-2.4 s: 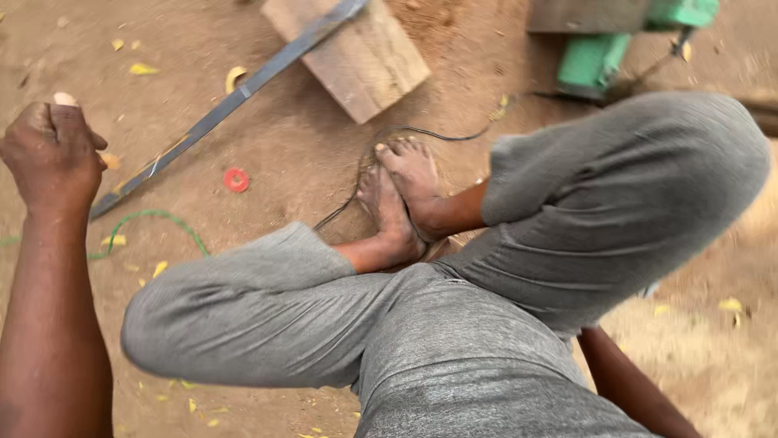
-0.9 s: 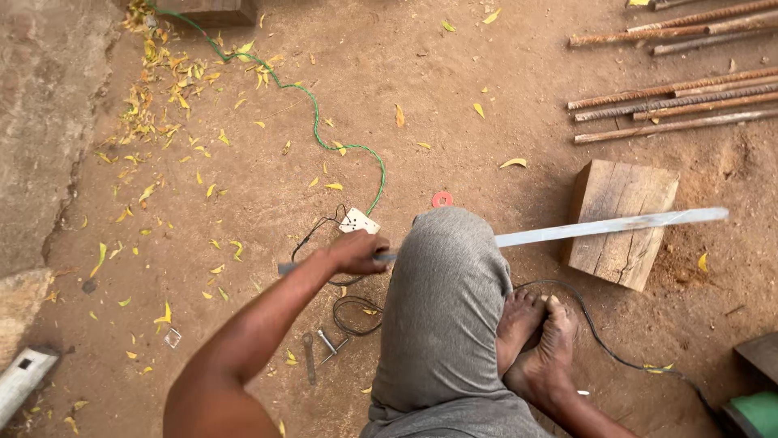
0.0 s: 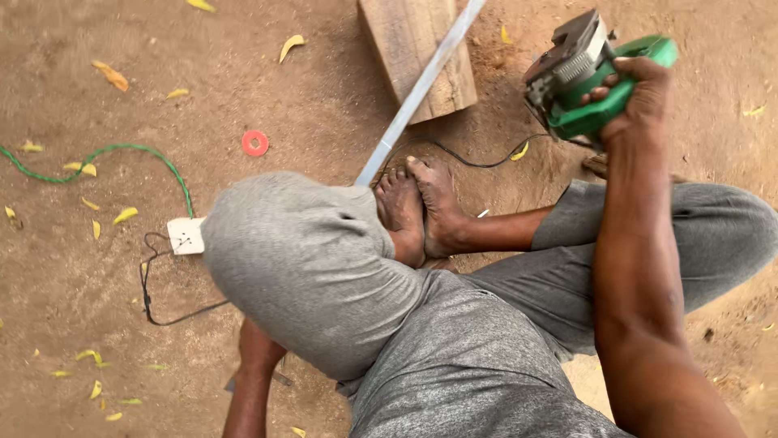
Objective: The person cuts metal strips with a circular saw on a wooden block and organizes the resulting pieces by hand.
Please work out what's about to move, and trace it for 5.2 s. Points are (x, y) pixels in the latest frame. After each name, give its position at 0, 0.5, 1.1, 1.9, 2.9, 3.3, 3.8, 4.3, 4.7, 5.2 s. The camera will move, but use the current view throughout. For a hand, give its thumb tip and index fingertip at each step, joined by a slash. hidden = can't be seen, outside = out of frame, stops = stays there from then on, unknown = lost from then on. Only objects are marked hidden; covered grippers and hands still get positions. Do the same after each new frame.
green circular saw: (590, 79) (539, 15) (537, 36) (507, 50) (506, 41) (509, 36) (514, 28) (521, 22) (524, 11) (516, 22)
long flat metal strip: (387, 146) (408, 155) (414, 166) (406, 169) (407, 166) (406, 173) (405, 176) (407, 181) (406, 183) (408, 171)
left hand: (294, 317)/(284, 306) (332, 338)/(326, 334) (333, 341)/(324, 340) (324, 353)/(313, 341) (327, 352)/(320, 350) (332, 355)/(320, 354) (333, 355)/(326, 358) (336, 361)/(327, 358) (335, 361)/(328, 358) (341, 349)/(332, 351)
right hand: (614, 69)/(616, 66) outside (555, 29)/(559, 24) (523, 56)/(528, 53) (523, 55)/(529, 58) (529, 49)/(532, 51) (532, 35)/(535, 41) (540, 27)/(544, 32) (545, 10)/(551, 19) (532, 27)/(533, 30)

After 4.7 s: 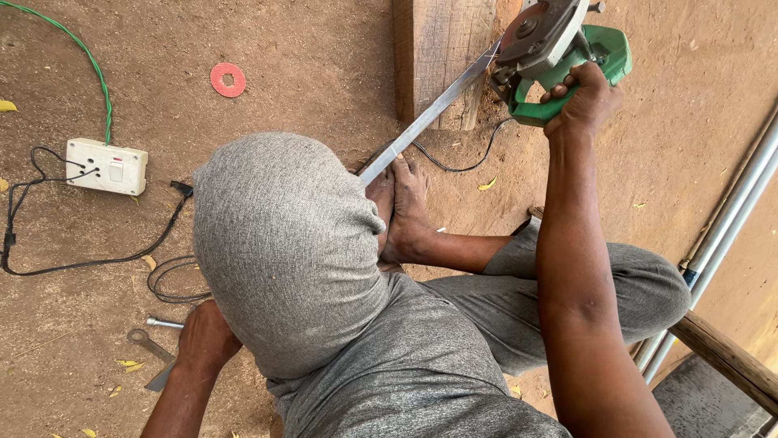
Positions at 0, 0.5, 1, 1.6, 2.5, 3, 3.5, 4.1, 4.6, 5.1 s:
green circular saw: (557, 57) (544, 64) (524, 88) (530, 89) (531, 85) (534, 76) (540, 73) (546, 65) (571, 59) (570, 92)
long flat metal strip: (374, 168) (381, 158) (386, 155) (393, 153) (391, 153) (387, 157) (384, 158) (382, 157) (387, 159) (369, 160)
left hand: (244, 329)/(237, 324) (257, 319)/(246, 319) (253, 316)/(242, 322) (253, 313)/(243, 312) (258, 315)/(246, 316) (253, 317)/(244, 319) (255, 317)/(240, 320) (254, 313)/(242, 307) (270, 312)/(258, 303) (242, 222)/(228, 213)
right hand: (579, 67)/(581, 78) (563, 77)/(562, 80) (539, 105)/(542, 103) (545, 110)/(550, 113) (547, 105)/(552, 107) (552, 96)/(559, 101) (558, 91)/(561, 95) (562, 83)/(567, 82) (589, 78)/(592, 74) (590, 104)/(599, 102)

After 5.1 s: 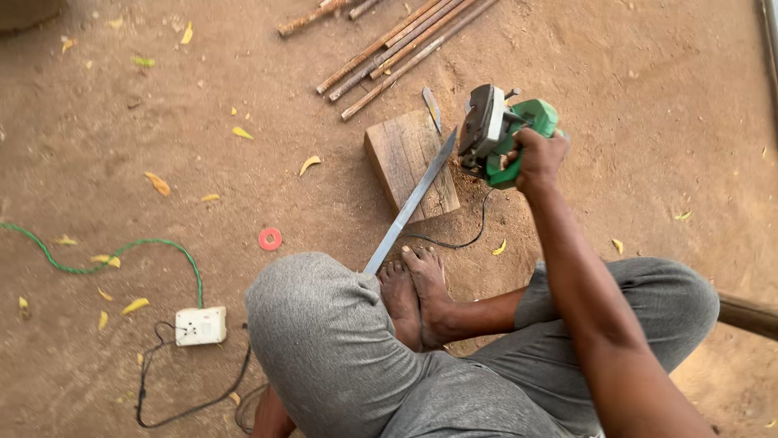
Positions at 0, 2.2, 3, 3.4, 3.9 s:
green circular saw: (501, 134) (476, 203) (481, 198) (483, 193) (479, 192)
long flat metal strip: (388, 241) (337, 184) (344, 189) stops
left hand: (310, 323)/(299, 320) (249, 186)/(239, 188) (258, 190)/(254, 188) (256, 192)/(249, 195) (257, 192)/(251, 193)
right hand: (519, 135)/(524, 131) (501, 191)/(501, 202) (501, 195)/(502, 198) stops

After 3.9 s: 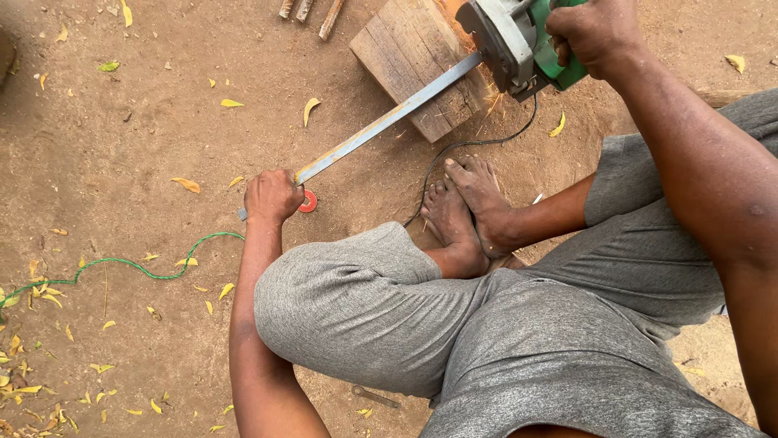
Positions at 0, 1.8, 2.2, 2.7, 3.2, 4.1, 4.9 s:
green circular saw: (520, 43) (552, 65) (529, 71) (517, 60) (521, 57) (528, 53) (519, 33)
long flat metal strip: (368, 131) (469, 97) (469, 84) (470, 72) (469, 68) (468, 68) (471, 61)
left hand: (292, 186)/(290, 188) (469, 126)/(475, 134) (468, 113)/(469, 119) (471, 99)/(470, 107) stops
right hand: (555, 25)/(556, 28) (591, 10)/(587, 21) (564, 14)/(562, 27) (553, 21)/(552, 24) (556, 24)/(555, 26) (550, 27)/(549, 28) outside

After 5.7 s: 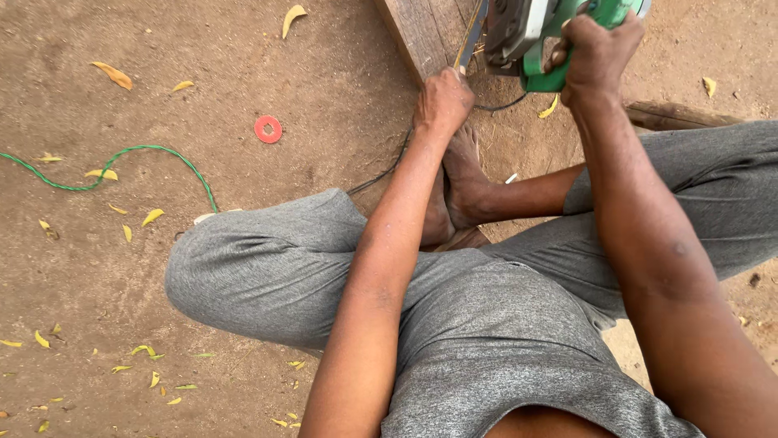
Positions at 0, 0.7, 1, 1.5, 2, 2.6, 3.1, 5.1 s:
green circular saw: (550, 39) (559, 24) (559, 22) (560, 15) outside outside outside hidden
long flat metal strip: (470, 40) (478, 40) (479, 39) (478, 40) (478, 43) (481, 37) (485, 46) (458, 36)
left hand: (458, 84)/(457, 91) (463, 84)/(461, 89) (465, 81)/(463, 90) (465, 83)/(465, 91) (464, 83)/(463, 84) (466, 80)/(465, 91) (470, 79)/(464, 86) (467, 61)/(447, 85)
right hand: (577, 25)/(573, 22) (569, 32)/(569, 25) (571, 30)/(571, 22) (574, 21)/(572, 16) (576, 9)/(577, 0) outside outside unknown

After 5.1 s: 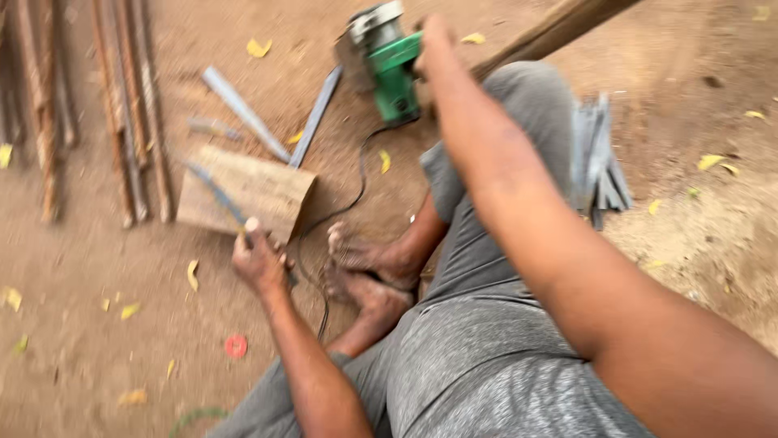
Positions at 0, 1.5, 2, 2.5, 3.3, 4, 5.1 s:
long flat metal strip: (233, 213) hidden hidden (218, 220) (218, 225) (226, 232) (237, 207)
pointed cut metal piece: (247, 113) (247, 113) (247, 113) (247, 113) (286, 120) (298, 122) (277, 122)
pointed cut metal piece: (316, 116) (316, 116) (316, 116) (316, 116) (317, 121) (318, 125) (247, 125)

